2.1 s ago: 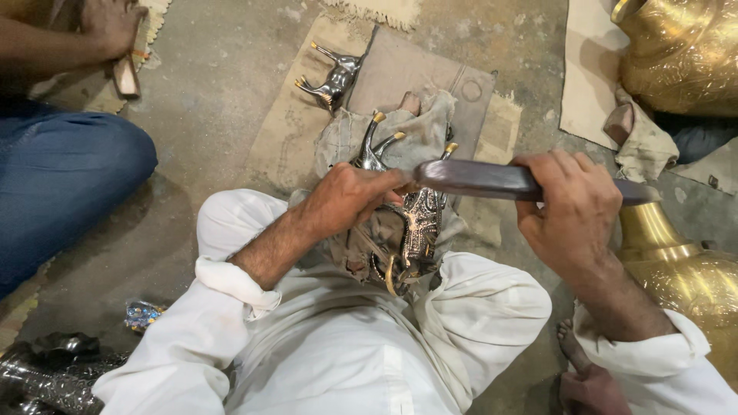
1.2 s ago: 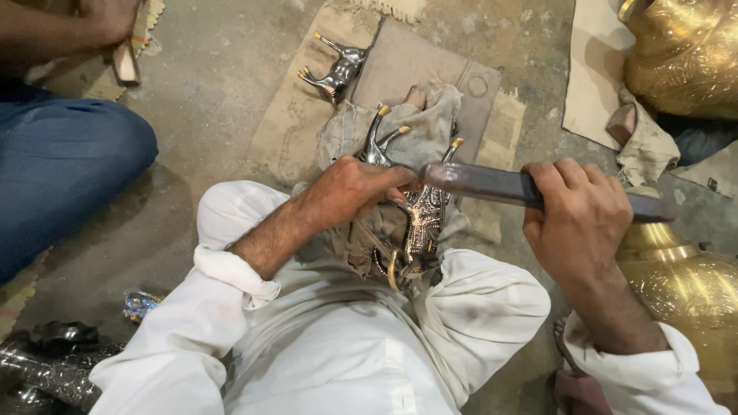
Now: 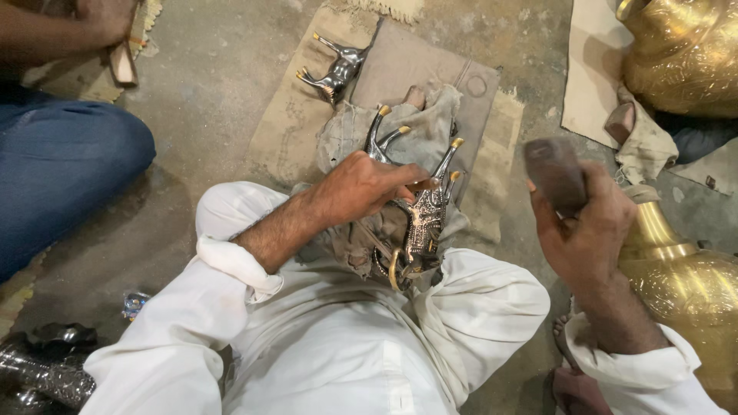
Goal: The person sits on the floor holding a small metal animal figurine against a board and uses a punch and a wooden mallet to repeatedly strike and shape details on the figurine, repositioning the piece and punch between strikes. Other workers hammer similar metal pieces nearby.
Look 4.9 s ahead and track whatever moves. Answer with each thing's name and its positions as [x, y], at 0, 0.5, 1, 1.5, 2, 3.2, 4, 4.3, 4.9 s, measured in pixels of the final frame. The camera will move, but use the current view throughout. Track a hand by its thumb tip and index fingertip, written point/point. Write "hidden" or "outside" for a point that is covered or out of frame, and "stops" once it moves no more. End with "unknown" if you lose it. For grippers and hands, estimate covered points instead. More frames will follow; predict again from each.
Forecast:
dark wooden mallet stick: [567, 191] [551, 190] [530, 203] [548, 203] [583, 199] [557, 208] [525, 203] [543, 198] [534, 204]
right hand: [532, 189]/[546, 173] [540, 195]/[555, 174] [521, 215]/[529, 192] [543, 207]/[546, 188] [535, 201]/[554, 186] [539, 207]/[558, 189] [526, 209]/[530, 184] [528, 204]/[541, 182] [524, 202]/[538, 183]

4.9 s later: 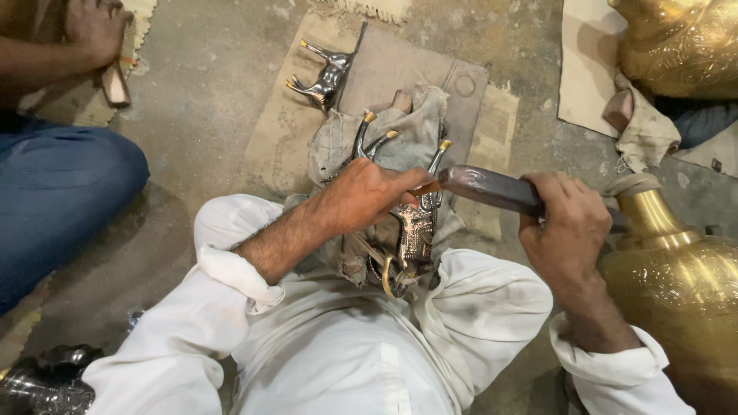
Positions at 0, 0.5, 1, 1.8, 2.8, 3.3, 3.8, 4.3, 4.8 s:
dark wooden mallet stick: [534, 198] [540, 200] [498, 216] [532, 178] [530, 176] [505, 192] [526, 157] [522, 145] [526, 133]
small brown punch: [424, 188] [427, 187] [409, 181] [414, 180] [418, 179] [398, 168] stops
left hand: [409, 201]/[429, 180] [406, 202]/[427, 180] [412, 197]/[412, 172] [410, 196]/[411, 174] [409, 197]/[412, 174] [406, 190]/[394, 165] stops
right hand: [524, 196]/[537, 177] [537, 205]/[543, 182] [480, 231]/[490, 211] [520, 186]/[522, 163] [516, 178]/[532, 163] [504, 205]/[505, 187] [514, 160]/[519, 131] [516, 153]/[520, 132] [519, 148]/[520, 125]

